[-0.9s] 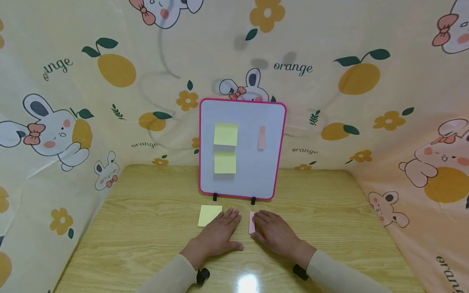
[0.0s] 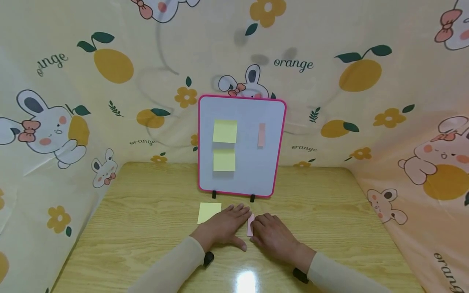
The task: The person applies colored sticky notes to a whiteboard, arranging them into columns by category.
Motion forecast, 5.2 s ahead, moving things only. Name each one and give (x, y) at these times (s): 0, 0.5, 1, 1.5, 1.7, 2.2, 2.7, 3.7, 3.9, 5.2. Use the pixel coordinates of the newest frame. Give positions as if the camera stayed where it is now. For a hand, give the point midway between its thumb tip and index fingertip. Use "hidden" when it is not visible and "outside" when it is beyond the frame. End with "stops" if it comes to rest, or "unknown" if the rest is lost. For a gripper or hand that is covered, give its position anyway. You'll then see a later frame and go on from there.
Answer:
narrow pink sticky note: (251, 225) (251, 224) (251, 223) (251, 222) (251, 220) (251, 219) (250, 219) (252, 215) (253, 214) (263, 178)
right hand: (256, 233) (257, 235) (258, 233) (258, 231) (257, 229) (259, 225) (260, 224) (260, 219) (261, 216) (270, 182)

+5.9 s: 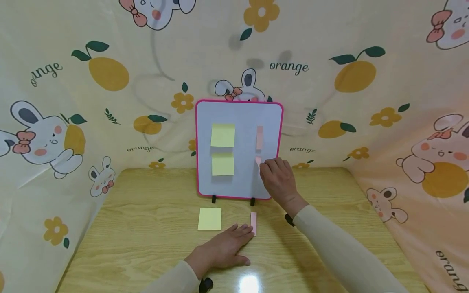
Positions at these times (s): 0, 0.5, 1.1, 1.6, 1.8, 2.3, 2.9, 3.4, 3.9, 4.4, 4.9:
right hand: (268, 167) (268, 167) (267, 166) (266, 167) (265, 167) (265, 170) (262, 178) (262, 183) stops

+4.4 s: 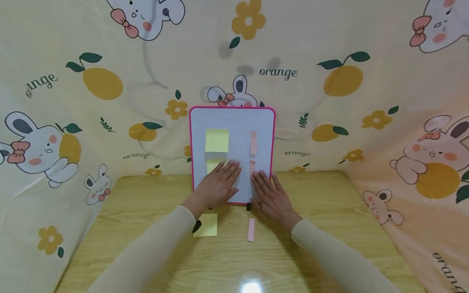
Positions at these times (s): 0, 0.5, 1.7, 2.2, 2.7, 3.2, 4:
left hand: (244, 179) (252, 178) (254, 174) (250, 171) (252, 173) (251, 172) (245, 168)

